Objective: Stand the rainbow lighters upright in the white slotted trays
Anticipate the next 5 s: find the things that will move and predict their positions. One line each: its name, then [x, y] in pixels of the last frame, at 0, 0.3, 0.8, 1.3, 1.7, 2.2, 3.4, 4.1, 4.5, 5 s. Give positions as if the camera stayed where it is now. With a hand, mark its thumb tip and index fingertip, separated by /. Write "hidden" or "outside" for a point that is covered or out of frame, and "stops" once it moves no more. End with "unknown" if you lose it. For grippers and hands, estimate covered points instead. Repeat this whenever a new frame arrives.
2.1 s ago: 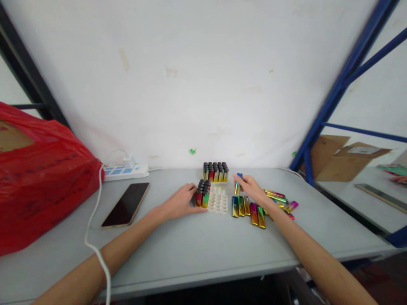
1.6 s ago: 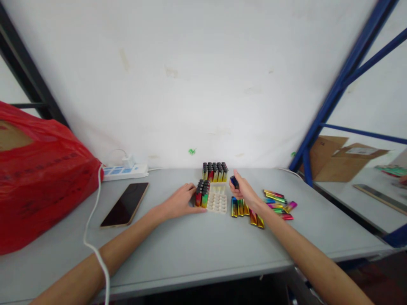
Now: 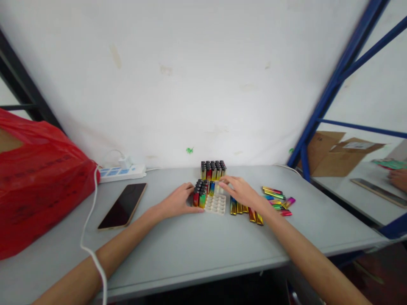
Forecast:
magenta and gold lighter: hidden hidden hidden hidden hidden [268, 199] [234, 175] [227, 181] [215, 190] [211, 191]
magenta and gold lighter: [252, 214] [252, 214] [247, 199] [244, 196] stops
red and gold lighter: hidden hidden hidden [267, 203] [269, 212] [268, 208] stops
right hand: [219, 183]/[218, 184] [248, 194]/[244, 181] [246, 202]/[243, 189] [263, 191]/[259, 182] [258, 188]/[254, 183] [273, 202]/[270, 201] [225, 170]/[231, 183] [221, 178]/[225, 188] [214, 188]/[220, 195] [218, 185]/[225, 192]

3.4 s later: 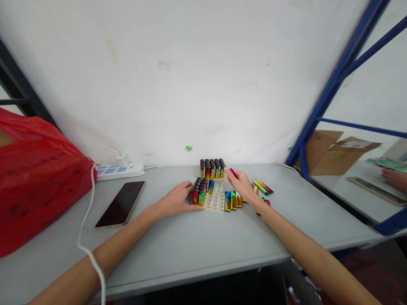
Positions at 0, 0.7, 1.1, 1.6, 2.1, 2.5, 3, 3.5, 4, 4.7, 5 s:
magenta and gold lighter: [233, 174] [226, 180] [215, 188] [211, 189] [211, 189] [211, 189] [211, 189] [211, 189] [211, 189] hidden hidden
blue and gold lighter: [248, 184] [248, 184] [248, 184] [248, 184] [243, 182] [240, 172] [235, 174] [234, 180] [222, 188] [211, 190] [210, 192]
right hand: [225, 169]/[231, 181] [221, 176]/[224, 186] [213, 186]/[219, 194] [218, 183]/[224, 190] [246, 183]/[247, 182] [239, 168]/[242, 172] [230, 170]/[230, 176] [226, 177]/[234, 186] [217, 184]/[223, 192] [207, 196]/[215, 197] [232, 179]/[230, 180]

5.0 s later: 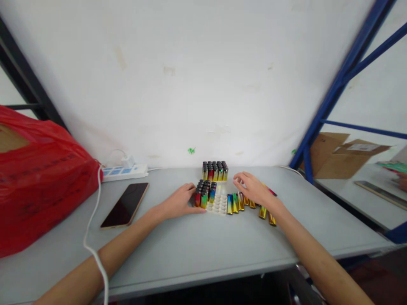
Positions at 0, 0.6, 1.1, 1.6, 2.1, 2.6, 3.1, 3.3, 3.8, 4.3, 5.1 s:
silver and gold lighter: [241, 202] [239, 200] [239, 192] [238, 185] [234, 179] [236, 184] [228, 185] [224, 196] [210, 199] stops
magenta and gold lighter: [246, 200] [246, 200] [246, 200] [246, 200] hidden hidden hidden hidden hidden [246, 194] [239, 179]
right hand: [234, 181]/[233, 182] [239, 214]/[236, 195] [238, 203]/[233, 184] [235, 182]/[229, 177] [229, 180]/[228, 181] [233, 175]/[239, 190] [223, 185]/[225, 190] [218, 191]/[222, 194] [206, 200]/[215, 200] [232, 190]/[233, 186] [235, 179]/[233, 175]

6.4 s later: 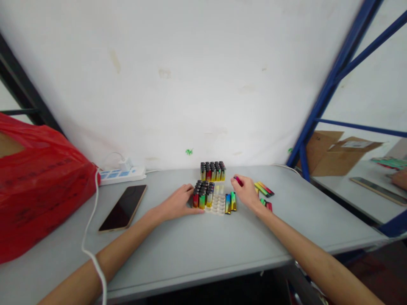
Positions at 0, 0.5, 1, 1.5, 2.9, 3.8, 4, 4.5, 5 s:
magenta and gold lighter: [238, 180] [235, 184] [226, 190] [211, 201] stops
green and gold lighter: [233, 202] [233, 202] hidden hidden [232, 192] [232, 185] [233, 187] [227, 188] [219, 188]
right hand: [229, 177]/[238, 187] [227, 180]/[236, 189] [221, 184]/[228, 193] [208, 204]/[216, 207] [232, 201]/[226, 185] [228, 175]/[234, 191] [228, 177]/[236, 192] [223, 180]/[222, 190] [220, 183]/[220, 181]

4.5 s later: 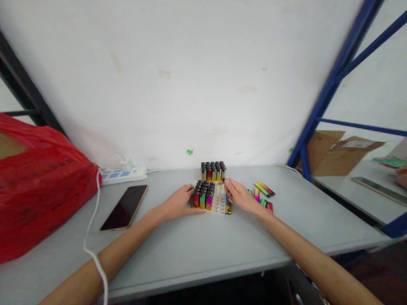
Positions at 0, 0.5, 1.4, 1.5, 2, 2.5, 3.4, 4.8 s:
green and gold lighter: [228, 188] [220, 188] [218, 188] [218, 188] [218, 188] [218, 188] [218, 188] hidden
blue and gold lighter: [228, 205] [228, 205] [228, 205] [228, 201] [231, 184] [230, 181] [232, 183] [217, 189]
right hand: [224, 180]/[223, 190] [220, 183]/[221, 181] [220, 205]/[219, 187] [224, 214]/[222, 190] [230, 193]/[224, 178] [227, 184]/[224, 178] [224, 181]/[229, 190] [220, 185]/[226, 190]

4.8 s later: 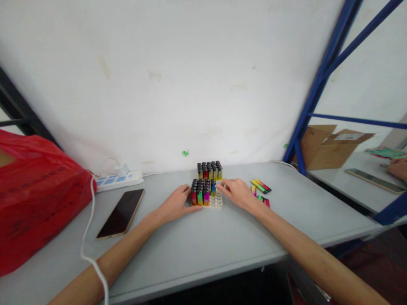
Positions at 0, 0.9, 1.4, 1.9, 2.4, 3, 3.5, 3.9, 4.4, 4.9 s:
green and gold lighter: [258, 186] [242, 182] [236, 178] [228, 172] [224, 183] [229, 185] [225, 186] [219, 193] [214, 192] [213, 192]
red and gold lighter: [264, 186] [264, 186] [264, 186] [264, 186] [264, 186] [264, 186] [264, 186] [264, 186] [264, 186] [249, 180]
right hand: [217, 184]/[223, 189] [240, 183]/[241, 185] [236, 170]/[238, 176] [233, 176]/[229, 171] [222, 185]/[222, 180] [224, 177]/[232, 191] [222, 177]/[220, 187] [217, 186]/[220, 191] [213, 191]/[215, 193] [225, 179]/[226, 186]

